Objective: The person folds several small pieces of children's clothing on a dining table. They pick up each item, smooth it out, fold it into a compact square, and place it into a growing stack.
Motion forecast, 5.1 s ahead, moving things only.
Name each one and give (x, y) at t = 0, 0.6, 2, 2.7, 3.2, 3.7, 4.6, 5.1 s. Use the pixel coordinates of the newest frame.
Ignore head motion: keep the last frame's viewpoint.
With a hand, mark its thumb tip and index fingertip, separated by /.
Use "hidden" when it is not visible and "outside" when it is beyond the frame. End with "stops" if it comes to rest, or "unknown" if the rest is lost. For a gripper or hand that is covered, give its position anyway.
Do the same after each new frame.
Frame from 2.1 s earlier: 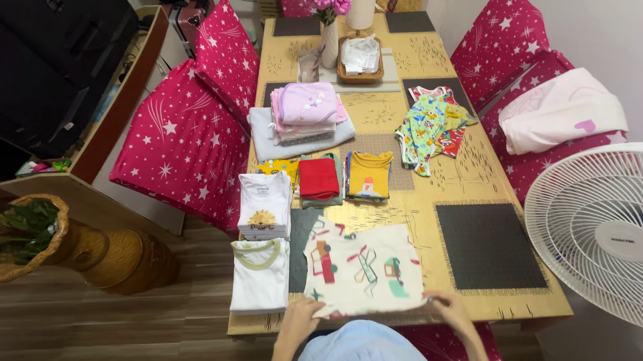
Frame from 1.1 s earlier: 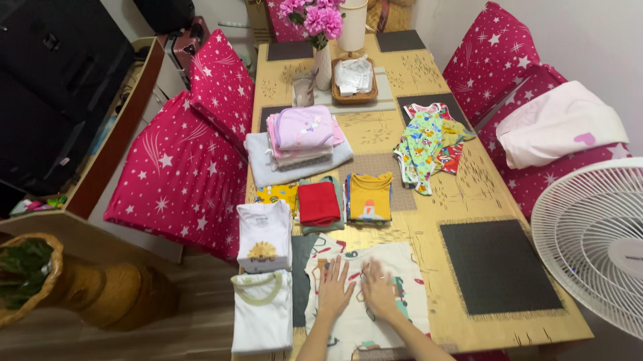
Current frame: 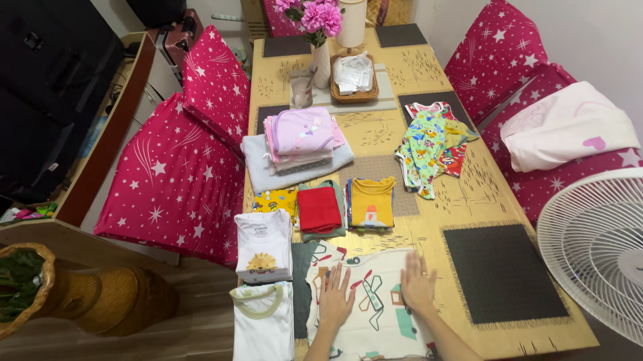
cream vehicle-print shirt: (370, 303) (371, 307) (371, 303) (369, 299) (370, 298) (370, 298) (374, 288) (371, 295)
left hand: (354, 290)/(347, 269) (351, 332)/(345, 308) (328, 325)/(328, 315) (366, 353)/(363, 327) (367, 360)/(365, 330) (367, 359)/(364, 330) (332, 266)/(338, 245) (329, 262)/(328, 252)
right hand: (401, 269)/(410, 249) (393, 321)/(394, 296) (426, 329)/(425, 318) (420, 313)/(427, 286) (376, 350)/(373, 325) (386, 341)/(391, 313) (408, 269)/(403, 250) (409, 260)/(405, 252)

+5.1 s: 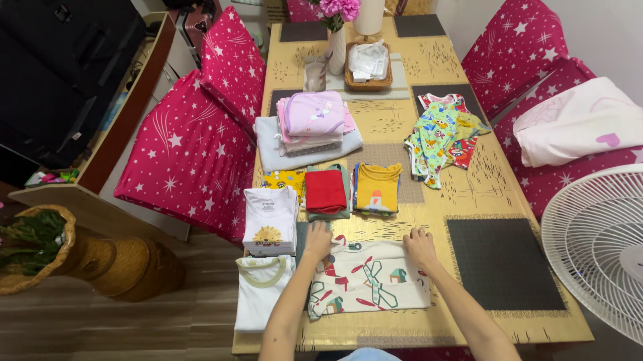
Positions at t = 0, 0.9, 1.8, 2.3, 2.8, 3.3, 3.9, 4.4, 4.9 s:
cream vehicle-print shirt: (369, 277) (370, 290) (371, 286) (371, 290) (387, 291) (366, 290) (355, 290) (353, 289) (350, 288)
left hand: (330, 243)/(330, 234) (330, 286)/(332, 273) (341, 289)/(335, 268) (333, 281)/(323, 261) (336, 298)/(334, 282) (337, 268)/(348, 269) (336, 283)/(330, 273) (352, 299)/(350, 278) (356, 294)/(350, 289)
right hand: (408, 246)/(405, 239) (393, 284)/(386, 270) (395, 273)/(410, 255) (412, 285)/(426, 280) (432, 282)/(435, 276) (394, 270)/(400, 257) (374, 290)/(375, 279) (359, 308)/(359, 284) (369, 288)/(381, 271)

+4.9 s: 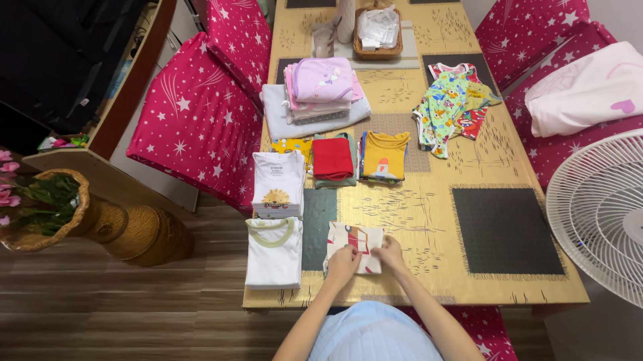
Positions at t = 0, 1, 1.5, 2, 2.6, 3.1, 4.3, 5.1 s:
cream vehicle-print shirt: (355, 248) (379, 199) (383, 151) stops
green owl-print tank top: (443, 108) (443, 108) (443, 108) (443, 108) (437, 109) (445, 112) (383, 235) (370, 234)
left hand: (360, 254)/(354, 251) (373, 184)/(375, 176) (375, 139)/(372, 128) (374, 143)/(364, 132) (380, 138)/(379, 123) (434, 142)/(433, 126) (367, 186)/(369, 178) (377, 280)/(383, 271)
right hand: (373, 250)/(385, 235) (396, 197)/(400, 178) (393, 148)/(400, 127) (390, 154)/(399, 130) (426, 151)/(431, 151) (463, 115)/(474, 101) (410, 257)/(410, 236) (405, 266)/(405, 263)

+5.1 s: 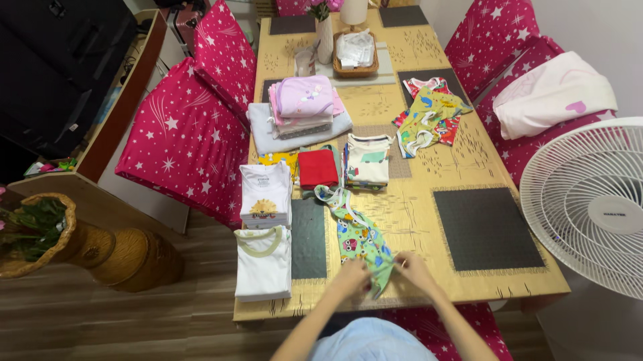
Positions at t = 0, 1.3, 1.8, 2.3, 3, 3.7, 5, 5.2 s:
green owl-print tank top: (360, 241) (404, 232) (387, 254) (370, 241) (367, 227) (370, 242) (381, 242) (380, 244)
left hand: (367, 283)/(373, 273) (342, 229)/(342, 220) (344, 212)/(338, 203) (362, 224)/(361, 211) (354, 214)/(350, 198) (351, 243)/(345, 225) (365, 292)/(356, 252) (365, 295)/(355, 254)
right hand: (395, 267)/(394, 265) (480, 224)/(474, 223) (444, 204)/(445, 202) (376, 223)/(379, 207) (393, 203)/(400, 187) (410, 238)/(416, 221) (434, 282)/(437, 284) (425, 268)/(433, 267)

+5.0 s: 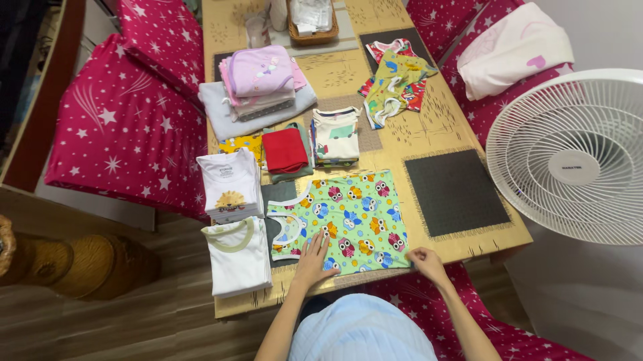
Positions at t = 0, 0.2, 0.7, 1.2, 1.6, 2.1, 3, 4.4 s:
green owl-print tank top: (350, 224) (349, 225) (349, 225) (350, 227) (351, 228) (352, 224) (370, 212) (355, 214)
left hand: (339, 273)/(326, 235) (339, 276)/(326, 237) (339, 276)/(325, 236) (337, 250)/(332, 230) (390, 196)/(395, 190) (389, 171)/(390, 173) (398, 144)/(399, 143) (349, 268)/(330, 225)
right hand: (403, 254)/(407, 254) (394, 242)/(402, 239) (397, 252)/(404, 249) (403, 264)/(407, 257) (402, 264)/(408, 257) (411, 244)/(415, 240) (430, 227)/(429, 227) (408, 235)/(415, 246)

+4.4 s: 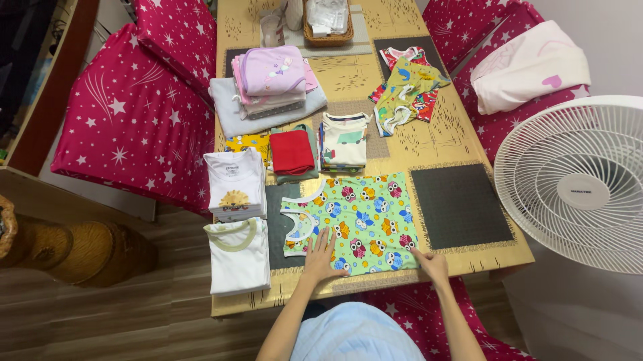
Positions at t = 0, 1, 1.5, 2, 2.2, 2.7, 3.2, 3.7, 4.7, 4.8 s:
green owl-print tank top: (359, 224) (357, 230) (358, 226) (354, 221) (354, 183) (356, 230) (356, 231) (356, 230) (358, 236) (359, 236)
left hand: (348, 277)/(332, 232) (344, 264)/(333, 239) (303, 211)/(286, 196) (292, 194)/(287, 191) (280, 177)/(278, 172) (284, 258)/(289, 255) (286, 255)/(279, 256) (289, 262)/(284, 259) (337, 256)/(328, 243) (337, 256)/(329, 241)
right hand: (410, 249)/(416, 260) (353, 260)/(355, 239) (393, 210)/(411, 198) (391, 174)/(392, 172) (418, 160)/(417, 153) (422, 261)/(417, 258) (407, 241)/(410, 241) (417, 247)/(421, 232) (412, 252)/(418, 237) (412, 252)/(419, 237)

